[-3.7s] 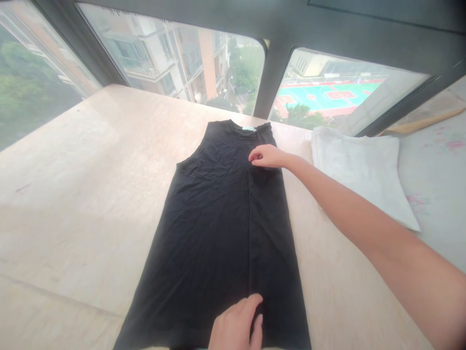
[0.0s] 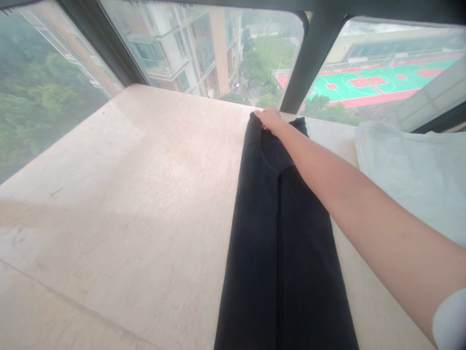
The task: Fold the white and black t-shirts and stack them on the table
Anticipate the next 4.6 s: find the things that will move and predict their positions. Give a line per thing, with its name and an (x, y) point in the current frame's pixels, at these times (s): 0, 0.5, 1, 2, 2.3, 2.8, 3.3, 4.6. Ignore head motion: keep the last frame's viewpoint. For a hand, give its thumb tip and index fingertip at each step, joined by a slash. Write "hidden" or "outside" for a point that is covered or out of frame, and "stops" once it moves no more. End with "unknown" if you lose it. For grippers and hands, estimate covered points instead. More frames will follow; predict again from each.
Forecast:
black sleeveless t-shirt: (280, 228) (284, 245) (290, 243) (300, 249) (301, 253) (302, 254) (324, 260) (301, 264)
right hand: (257, 114)/(258, 121) (274, 172)/(269, 167) (298, 242)/(289, 234) outside outside outside outside (302, 196)/(303, 190)

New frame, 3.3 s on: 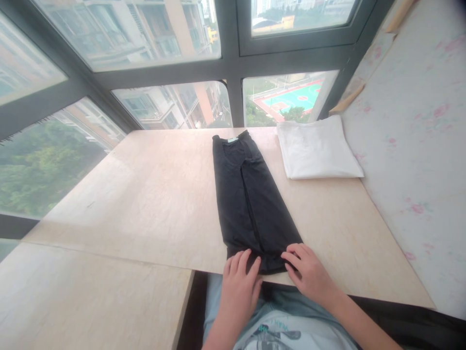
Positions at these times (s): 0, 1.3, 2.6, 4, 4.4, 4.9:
black sleeveless t-shirt: (251, 199) (251, 214) (251, 211) (254, 206) stops
left hand: (256, 278)/(261, 260) (239, 174)/(238, 167) (238, 169)/(238, 166) (271, 290)/(272, 278) (260, 287)/(268, 275) (264, 285)/(270, 274)
right hand: (290, 264)/(281, 258) (244, 173)/(246, 171) (245, 171)/(244, 172) (296, 276)/(284, 265) (290, 282)/(277, 273) (280, 279)/(270, 272)

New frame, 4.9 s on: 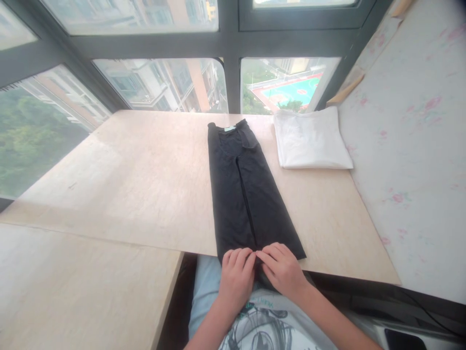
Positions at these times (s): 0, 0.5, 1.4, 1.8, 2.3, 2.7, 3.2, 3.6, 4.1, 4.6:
black sleeveless t-shirt: (246, 193) (246, 191) (256, 226) (248, 196) (243, 176) (241, 172) (241, 173) (242, 186) (248, 193) (247, 195)
left hand: (250, 265)/(257, 256) (228, 266)/(238, 258) (217, 302)/(233, 305) (211, 211)/(218, 208) (209, 146)/(208, 144) (219, 147)/(220, 140) (231, 149)/(227, 139) (234, 159)/(231, 148) (201, 186)/(203, 182) (217, 234)/(210, 224)
right hand: (266, 260)/(256, 254) (288, 255)/(273, 251) (331, 281)/(314, 280) (299, 191)/(290, 190) (256, 138)/(254, 135) (250, 141)/(245, 139) (241, 145)/(242, 137) (246, 155)/(246, 146) (278, 172)/(275, 167) (295, 217)/(292, 213)

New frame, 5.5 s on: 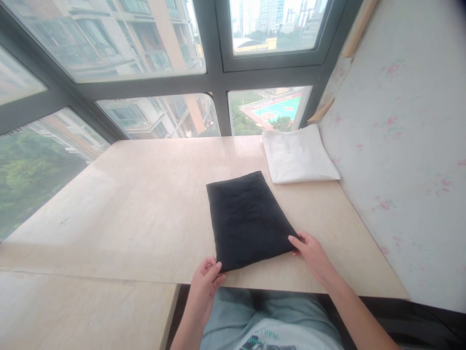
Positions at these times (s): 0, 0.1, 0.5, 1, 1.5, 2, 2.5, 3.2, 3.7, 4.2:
black sleeveless t-shirt: (249, 220) (249, 221) (252, 226) (301, 255) (323, 80) (299, 154) stops
left hand: (223, 263)/(217, 266) (222, 263)/(217, 260) (233, 260)/(231, 266) (221, 246)/(226, 241) (284, 54)/(279, 72) (274, 210)/(271, 214) (268, 219)/(268, 224) (267, 220)/(270, 223) (254, 221)/(258, 224) (250, 228)/(254, 229)
right hand: (289, 237)/(287, 237) (290, 236)/(289, 230) (291, 238)/(288, 241) (409, 223)/(386, 221) (449, 16)/(436, 32) (323, 204)/(321, 207) (272, 218)/(270, 222) (273, 218)/(270, 221) (254, 213)/(255, 225) (253, 220)/(255, 231)

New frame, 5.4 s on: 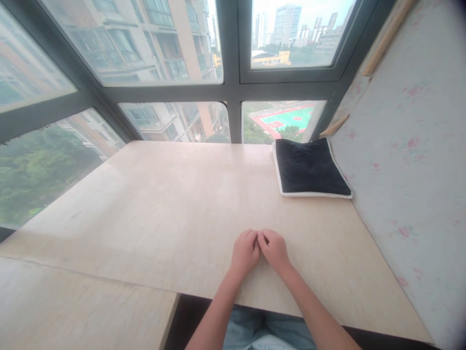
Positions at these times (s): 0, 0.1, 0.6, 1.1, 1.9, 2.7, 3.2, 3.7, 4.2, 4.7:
right hand: (260, 234)/(263, 245) (260, 234)/(263, 245) (260, 233)/(264, 245) (261, 233)/(264, 245) (261, 233)/(264, 245) (261, 233)/(263, 245) (261, 233)/(264, 245) (261, 233)/(265, 245) (267, 224)/(266, 235) (303, 171)/(304, 167)

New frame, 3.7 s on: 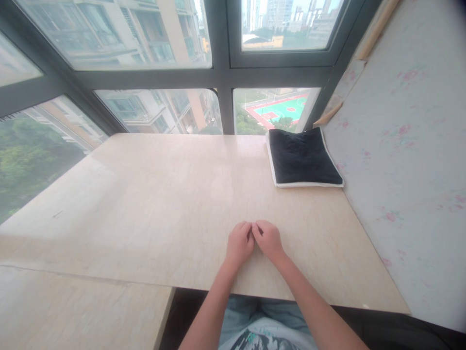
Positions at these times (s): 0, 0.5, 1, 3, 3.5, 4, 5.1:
black sleeveless t-shirt: (303, 157) (303, 157) (301, 155) (327, 171) (298, 149) (248, 168) hidden
left hand: (251, 231)/(253, 236) (252, 232)/(257, 230) (252, 231)/(257, 230) (250, 215)/(255, 211) unknown
right hand: (255, 225)/(259, 236) (261, 215)/(260, 226) (297, 161)/(298, 157) outside/(306, 8) outside (279, 81)/(269, 86) (290, 206)/(284, 208)

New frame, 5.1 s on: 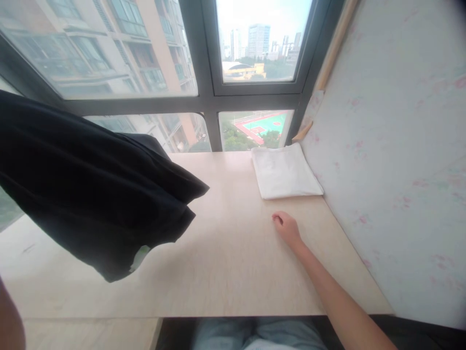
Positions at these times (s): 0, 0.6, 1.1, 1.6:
right hand: (277, 218)/(272, 220) (278, 218)/(272, 220) (289, 187)/(287, 187) (284, 168)/(283, 168)

